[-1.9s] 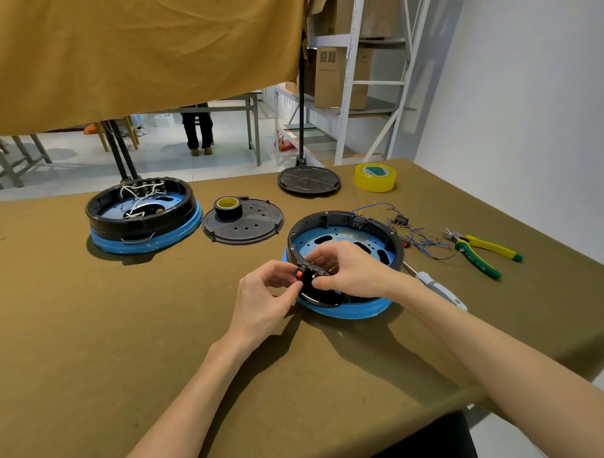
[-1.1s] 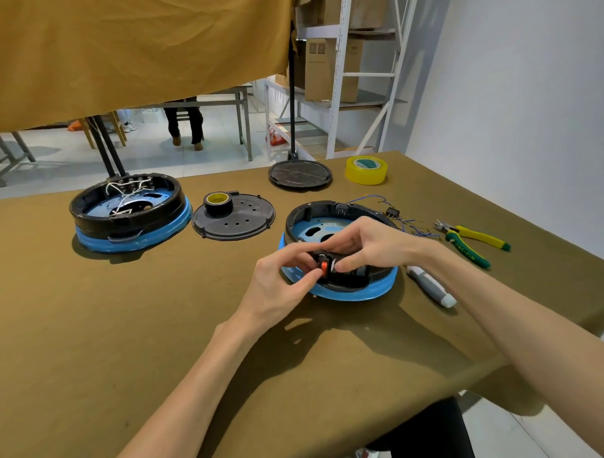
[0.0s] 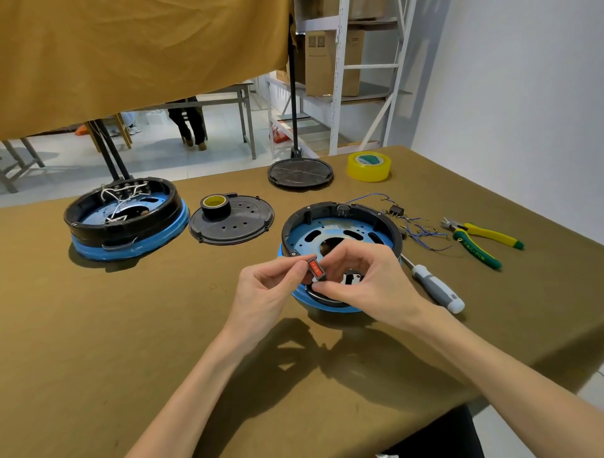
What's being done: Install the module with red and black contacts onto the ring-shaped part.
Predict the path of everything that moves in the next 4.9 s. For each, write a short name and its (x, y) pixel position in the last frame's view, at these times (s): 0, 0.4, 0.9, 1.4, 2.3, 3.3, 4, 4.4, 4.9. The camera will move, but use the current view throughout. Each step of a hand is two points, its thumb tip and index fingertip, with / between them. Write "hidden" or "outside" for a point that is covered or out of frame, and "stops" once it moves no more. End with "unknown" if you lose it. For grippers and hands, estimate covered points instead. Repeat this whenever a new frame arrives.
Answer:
left hand: (302, 266)/(314, 254) (302, 267)/(312, 255) (308, 282)/(314, 259) (308, 291)/(317, 268) (308, 291)/(313, 269) (309, 280)/(311, 253) (305, 274)/(309, 256) (306, 274)/(310, 256) (302, 279)/(309, 256)
right hand: (316, 282)/(317, 268) (317, 282)/(318, 265) (330, 263)/(322, 255) (328, 274)/(310, 262) (327, 278)/(312, 262) (311, 278)/(312, 245) (307, 273)/(312, 248) (306, 274)/(309, 251) (306, 274)/(311, 253)

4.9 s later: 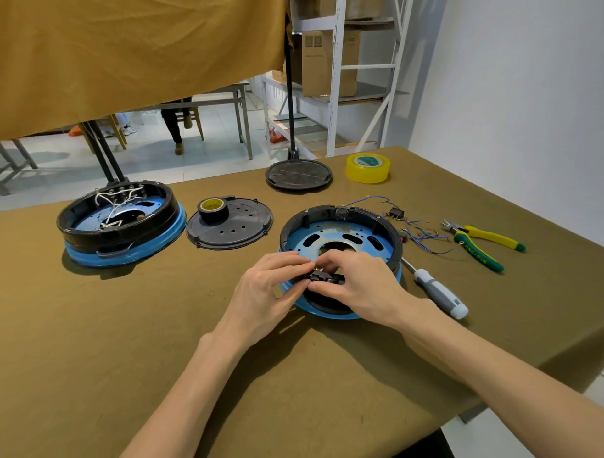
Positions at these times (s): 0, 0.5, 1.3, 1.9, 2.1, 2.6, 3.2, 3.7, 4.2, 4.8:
red and black rocker switch: (312, 280) (315, 281) (312, 282) (299, 273) (300, 271) (299, 266) (302, 268) hidden hidden hidden
left hand: (303, 286)/(310, 262) (305, 290)/(310, 260) (303, 283)/(304, 260) (299, 284)/(295, 269) (300, 279)/(293, 268) (296, 274)/(291, 261) (285, 277)/(289, 255) (304, 282)/(290, 263) (303, 280)/(290, 266) (311, 258)/(315, 250)
right hand: (307, 280)/(312, 259) (307, 285)/(310, 261) (308, 288)/(309, 270) (302, 267)/(300, 270) (307, 265)/(300, 264) (311, 274)/(294, 255) (295, 275)/(304, 270) (296, 256)/(311, 267) (295, 258)/(312, 255) (407, 222)/(401, 222)

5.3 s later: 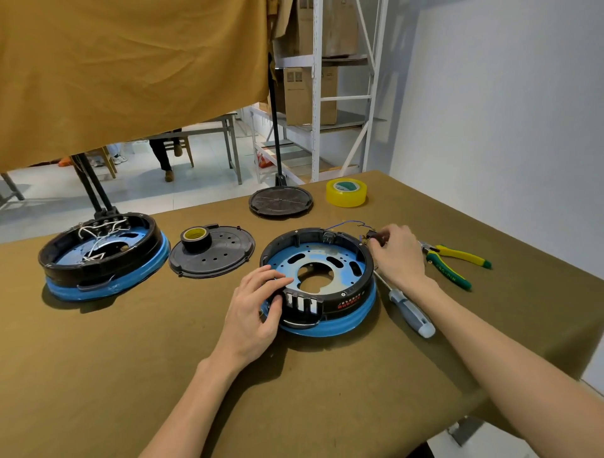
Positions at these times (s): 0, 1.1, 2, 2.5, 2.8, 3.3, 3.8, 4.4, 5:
black and blue ring-shaped housing: (318, 281) (309, 282) (308, 284) (310, 284) (309, 285) stops
red and black rocker switch: (376, 236) (347, 246) (303, 271) (320, 251) (337, 238) (329, 243) (315, 262) (316, 262) (302, 282)
left hand: (277, 295)/(288, 276) (263, 298)/(278, 276) (285, 307)/(291, 287) (270, 309)/(286, 285) (230, 296)/(243, 274) (266, 307)/(276, 286) (269, 308)/(279, 288) (271, 307)/(280, 287) (290, 289)/(291, 276)
right hand: (371, 238)/(378, 235) (339, 247)/(342, 245) (303, 270)/(306, 263) (316, 254)/(316, 254) (340, 233)/(330, 242) (328, 249)/(322, 235) (318, 278)/(312, 253) (315, 274)/(312, 258) (305, 272)/(297, 270)

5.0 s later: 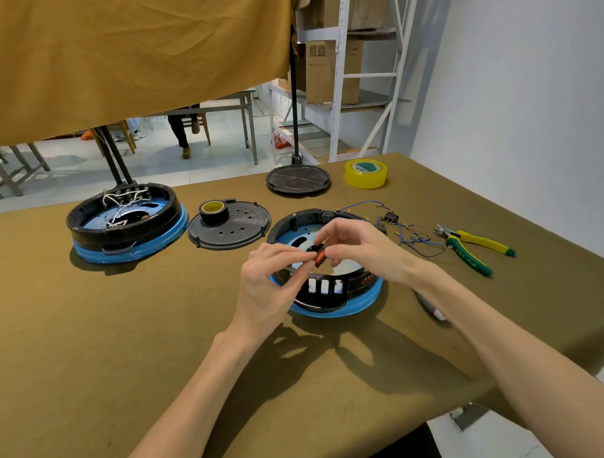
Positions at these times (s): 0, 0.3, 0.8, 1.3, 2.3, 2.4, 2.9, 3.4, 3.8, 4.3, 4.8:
red and black rocker switch: (320, 256) (308, 262) (267, 252) (305, 280) (309, 287) (309, 288) (310, 285) (312, 286) (311, 285) (311, 283) (310, 275)
left hand: (308, 262)/(309, 250) (304, 276)/(310, 242) (273, 260)/(270, 240) (310, 292)/(307, 266) (317, 303)/(314, 279) (319, 302)/(315, 278) (314, 297)/(308, 277) (318, 297)/(308, 276) (318, 293)/(307, 273) (309, 290)/(306, 263) (307, 284)/(307, 259)
right hand: (323, 247)/(315, 244) (312, 254)/(304, 253) (302, 259)/(306, 265) (319, 286)/(311, 274) (306, 292)/(311, 287) (304, 293)/(309, 287) (305, 288)/(313, 287) (315, 277)/(309, 278) (317, 276)/(310, 274) (319, 275)/(311, 269) (303, 282)/(303, 264)

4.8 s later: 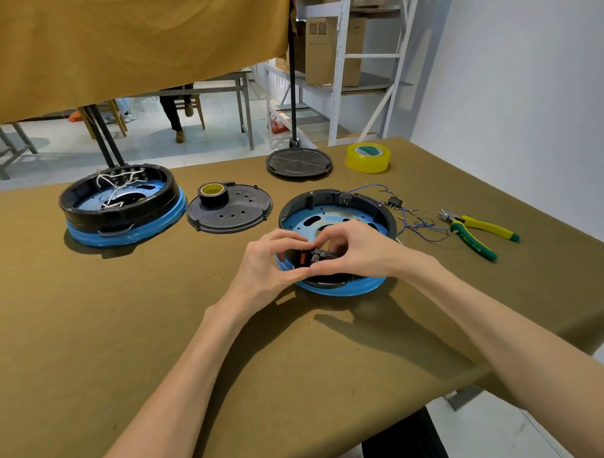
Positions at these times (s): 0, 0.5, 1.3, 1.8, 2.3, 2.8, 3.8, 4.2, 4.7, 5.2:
red and black rocker switch: (316, 259) (317, 263) (318, 266) (320, 267) (320, 269) (321, 271) (319, 271) (323, 273) (323, 276) hidden
left hand: (313, 267)/(313, 243) (315, 268)/(311, 243) (311, 262)/(312, 248) (303, 275)/(311, 250) (307, 266)/(312, 251) (307, 275)/(310, 249) (307, 270)/(310, 251) (312, 270)/(309, 254) (313, 264)/(314, 249) (315, 265)/(314, 250)
right hand: (309, 266)/(309, 248) (313, 263)/(310, 240) (314, 268)/(311, 233) (313, 270)/(310, 237) (315, 265)/(311, 240) (311, 276)/(314, 257) (316, 271)/(313, 266) (320, 274)/(315, 255) (322, 265)/(316, 254) (320, 272)/(319, 261)

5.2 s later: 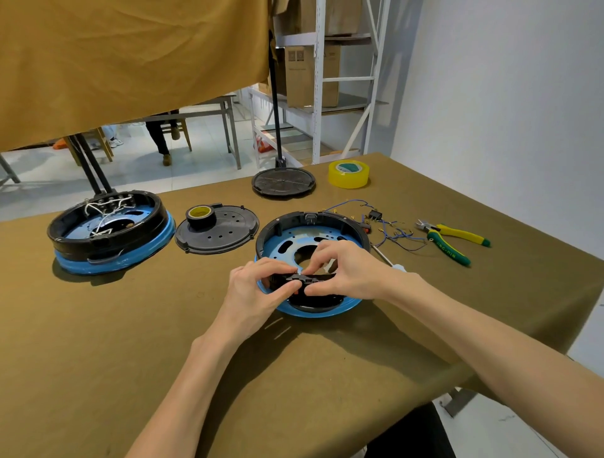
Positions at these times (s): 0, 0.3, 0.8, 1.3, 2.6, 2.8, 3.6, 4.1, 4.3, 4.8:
red and black rocker switch: (366, 229) (366, 229) (369, 224) (372, 212) (330, 287) (329, 286) (333, 280) (334, 293) (331, 290) (332, 287)
left hand: (298, 279)/(298, 265) (308, 284)/(297, 270) (320, 252)/(313, 266) (319, 254)/(313, 265) (321, 288)/(323, 268) (320, 287)/(322, 267) (323, 285)/(331, 267) (332, 301)/(326, 277) (332, 299)/(325, 269) (330, 294)/(323, 267)
right hand: (304, 286)/(303, 276) (308, 286)/(301, 269) (367, 229)/(365, 226) (367, 214)/(373, 208) (333, 290)/(327, 278) (332, 289)/(325, 278) (340, 280)/(339, 274) (338, 291)/(330, 279) stops

